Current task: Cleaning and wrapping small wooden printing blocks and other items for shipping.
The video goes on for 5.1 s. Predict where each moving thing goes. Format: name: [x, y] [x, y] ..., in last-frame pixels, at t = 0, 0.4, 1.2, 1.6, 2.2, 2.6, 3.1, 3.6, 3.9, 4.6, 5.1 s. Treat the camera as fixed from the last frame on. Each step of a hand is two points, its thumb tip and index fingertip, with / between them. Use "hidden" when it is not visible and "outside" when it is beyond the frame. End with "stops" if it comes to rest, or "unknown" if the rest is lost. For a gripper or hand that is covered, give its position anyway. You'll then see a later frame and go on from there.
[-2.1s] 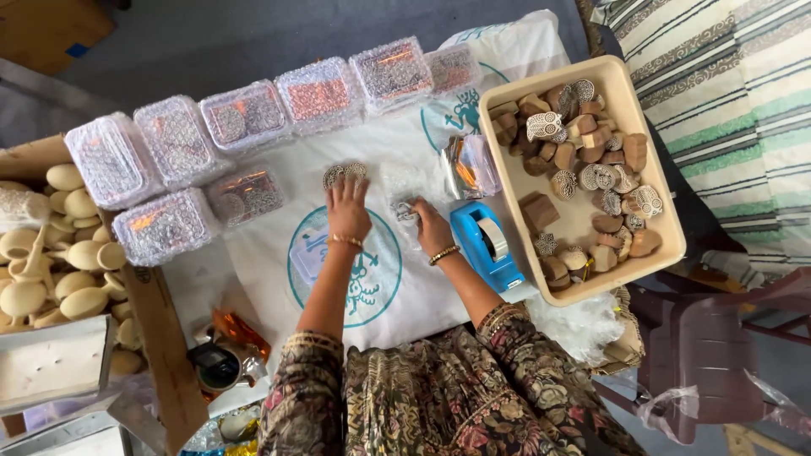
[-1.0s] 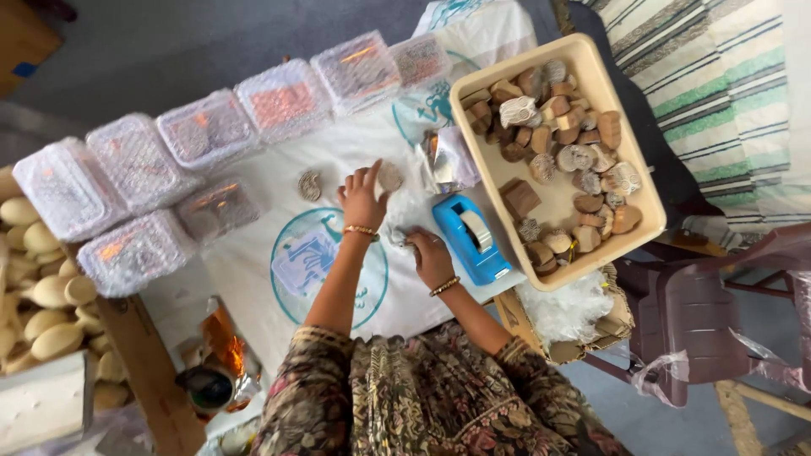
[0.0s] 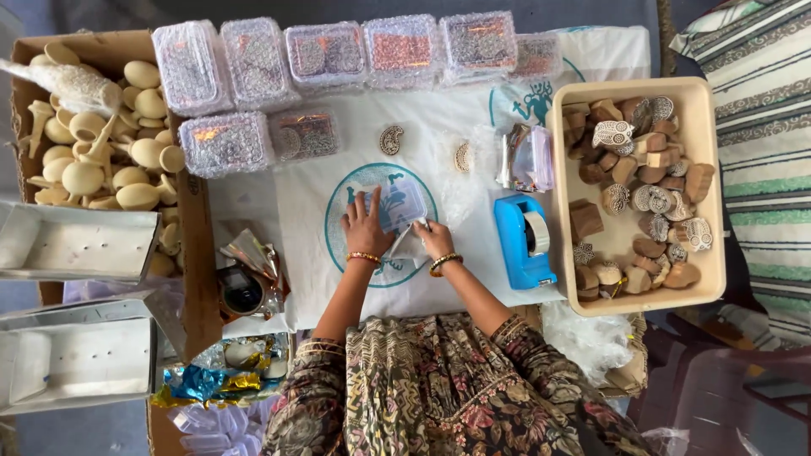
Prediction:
clear hinged plastic box: [398, 205] [401, 203] [379, 195] [379, 192] [379, 197] [385, 196] stops
small white wiping cloth: [407, 239] [413, 228] [383, 219] [390, 224] [400, 231] [413, 200] [412, 203] [382, 189] [363, 192] [379, 176] [378, 189]
left hand: [390, 234]/[377, 186] [398, 233]/[383, 191] [366, 195]/[353, 199] [394, 237]/[385, 202] [400, 243]/[382, 198] [403, 248]/[382, 197] [401, 250]/[390, 203] [393, 257]/[388, 218] stops
right hand: [413, 223]/[412, 227] [426, 215]/[423, 220] [393, 233]/[380, 225] [399, 231]/[385, 219] [403, 239]/[405, 233] [417, 205]/[410, 198] [419, 209]/[410, 206] [392, 204]/[380, 196] [385, 208]/[375, 207] [390, 191]/[385, 185] [384, 199]/[370, 188]

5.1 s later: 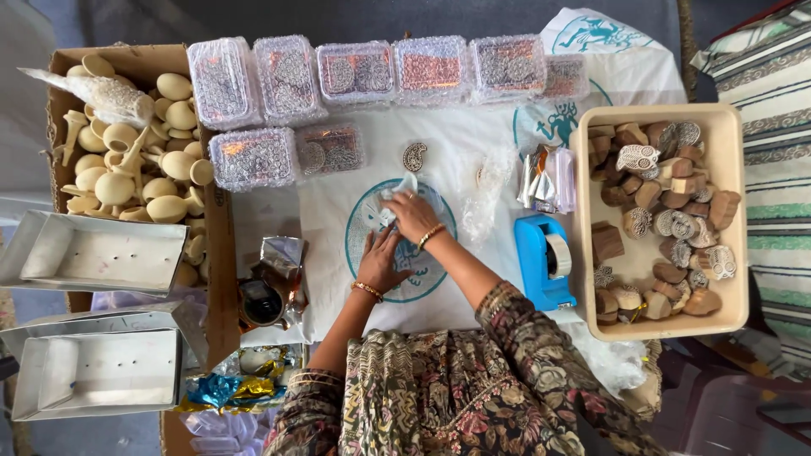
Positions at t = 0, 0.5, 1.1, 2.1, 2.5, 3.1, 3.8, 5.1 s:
clear hinged plastic box: [400, 215] [398, 216] [397, 215] [400, 217] [417, 225] [432, 236] [430, 222] [392, 215]
small white wiping cloth: [394, 203] [423, 235] [419, 228] [411, 256] [500, 219] [438, 187] [444, 179] [429, 211]
left hand: [410, 274]/[402, 233] [411, 275]/[403, 228] [410, 274]/[401, 228] [411, 275]/[408, 248] [424, 267]/[430, 251] [436, 236]/[451, 228] [431, 236]/[446, 225] [428, 259]/[428, 218]
right hand: [399, 213]/[386, 201] [427, 240]/[425, 229] [423, 242]/[426, 239] [417, 256]/[414, 250] [497, 232]/[503, 214] [449, 206]/[444, 179] [454, 198]/[446, 193] [430, 236]/[424, 207]

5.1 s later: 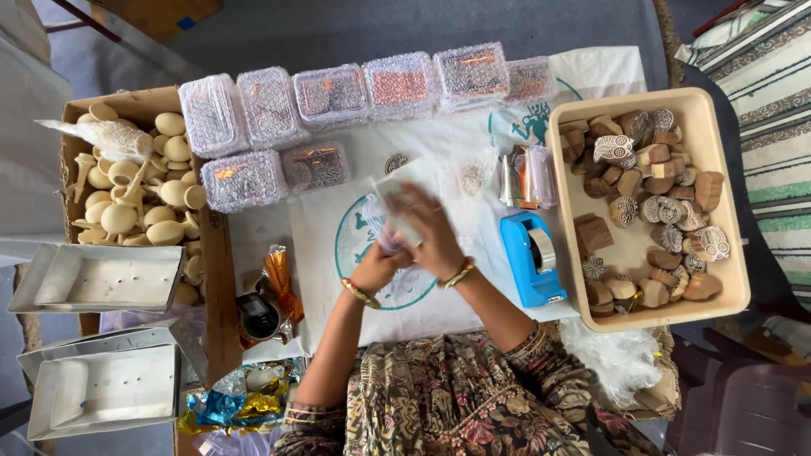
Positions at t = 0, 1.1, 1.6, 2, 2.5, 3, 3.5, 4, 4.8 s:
small white wiping cloth: [405, 209] [424, 243] [430, 241] stops
orange and silver foil sheet: hidden hidden hidden hidden hidden hidden hidden [274, 269] [291, 276]
left hand: [409, 255]/[406, 216] [405, 253]/[375, 214] [395, 259]/[390, 225] [390, 248]/[374, 218] [276, 274]/[271, 259] [282, 301]/[261, 289] [279, 297]/[268, 288] [280, 296]/[268, 283] [274, 296]/[267, 289]
right hand: [402, 228]/[389, 200] [431, 269]/[415, 245] [438, 268]/[417, 255] [435, 249]/[421, 236] [381, 257]/[369, 254] [295, 281]/[277, 271] [280, 280]/[271, 271] [289, 267]/[276, 257] [289, 275]/[291, 266]

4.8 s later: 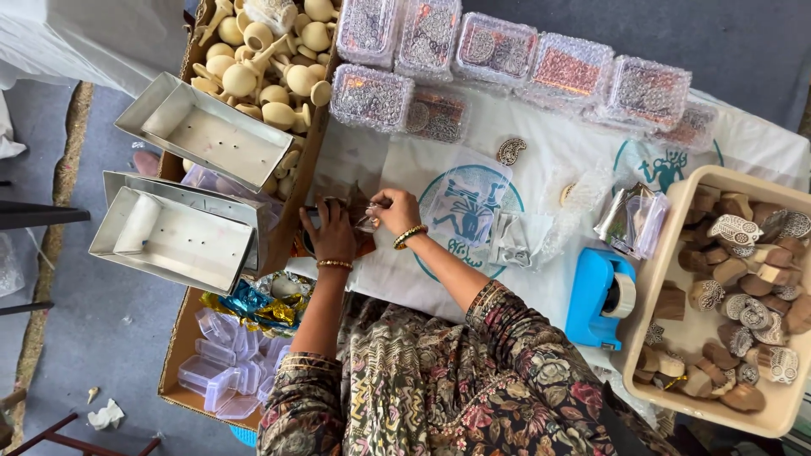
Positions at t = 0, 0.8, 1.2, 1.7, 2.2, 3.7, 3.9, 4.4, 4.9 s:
black keypad mobile phone: [317, 213] [319, 219] [325, 232] [170, 239] [184, 228] [222, 221] stops
orange and silver foil sheet: [370, 213] [365, 220] [367, 229] [377, 239] [381, 255] [487, 240] [489, 237] [493, 220] [490, 214]
left hand: [344, 222]/[340, 212] [339, 223]/[300, 205] [336, 233]/[310, 214] [156, 223]/[111, 229] [168, 209]/[121, 216] [458, 219]/[471, 221] [468, 217]/[469, 217] [474, 206]/[484, 204] [472, 208]/[476, 204]
right hand: [369, 211]/[374, 203] [365, 259]/[360, 256] [361, 267]/[352, 262] [377, 268]/[373, 267] [391, 267]/[388, 261] [518, 235]/[511, 231] [514, 230]/[508, 225] [517, 221]/[512, 213] [511, 220]/[507, 214]

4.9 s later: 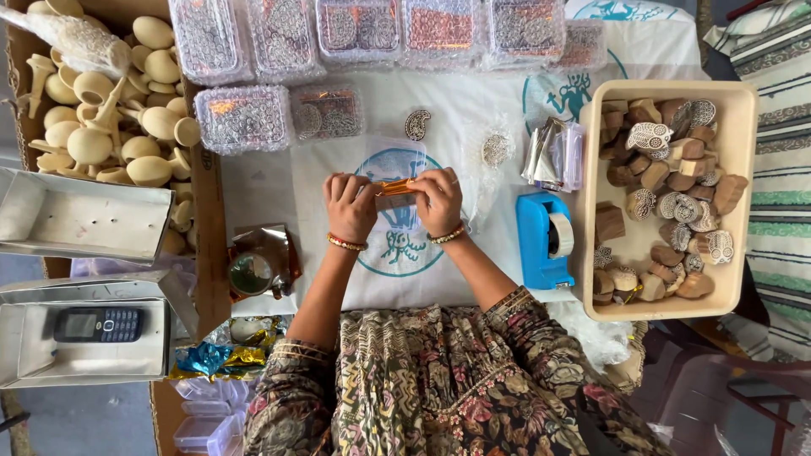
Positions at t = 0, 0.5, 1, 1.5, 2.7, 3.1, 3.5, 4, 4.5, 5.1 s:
paisley wooden printing block: [417, 124] [417, 124] [417, 124] [417, 124] [417, 124] [417, 124] [417, 124] [417, 124] [413, 124] [377, 212]
orange and silver foil sheet: [395, 191] [389, 198] [386, 209] [385, 206] [387, 211] [386, 208] stops
left hand: [375, 192]/[377, 187] [368, 203]/[372, 196] [369, 200]/[369, 197] [367, 211]/[380, 191] [388, 237]/[382, 229] [388, 237]/[384, 228] [376, 236]/[384, 232] stops
right hand: [419, 188]/[411, 185] [413, 195]/[407, 194] [411, 215]/[403, 214] [412, 214]/[406, 216] [407, 231]/[399, 227] [399, 245]/[398, 233] [406, 237]/[402, 235] [433, 154]/[427, 142] [415, 141]/[401, 122] [384, 224]/[365, 205]

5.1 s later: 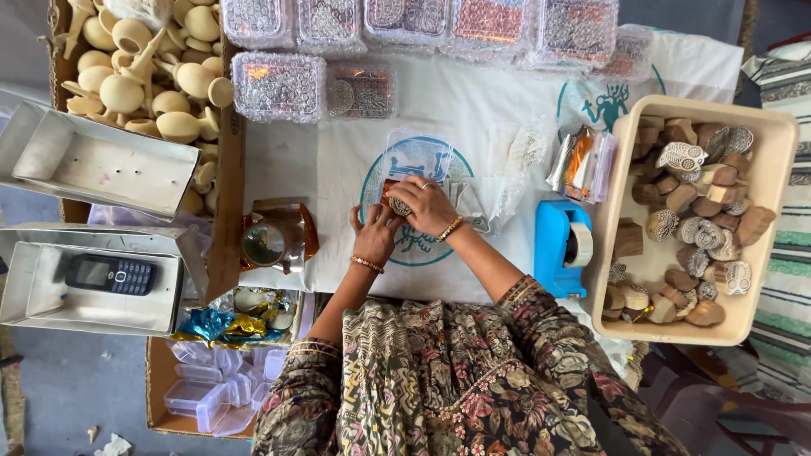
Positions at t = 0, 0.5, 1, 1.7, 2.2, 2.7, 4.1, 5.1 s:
paisley wooden printing block: [522, 152] [522, 152] [527, 155] [534, 178] [532, 174] [417, 206] [424, 202] [425, 204]
piece of clear bubble wrap: [518, 168] [518, 168] [518, 168] [510, 188] [375, 145] [274, 166] [287, 149] [284, 153]
left hand: [392, 226]/[400, 221] [387, 229]/[396, 219] [392, 238]/[403, 222] [494, 248]/[508, 228] [340, 169]/[342, 152] [285, 181]/[290, 171] [292, 158]/[290, 136] [400, 212]/[403, 186]
right hand: [404, 216]/[390, 194] [421, 205]/[405, 188] [524, 171]/[536, 143] [523, 188]/[549, 163] [514, 186]/[548, 162] [415, 222]/[415, 192] [435, 230]/[431, 214] [426, 222]/[427, 187]

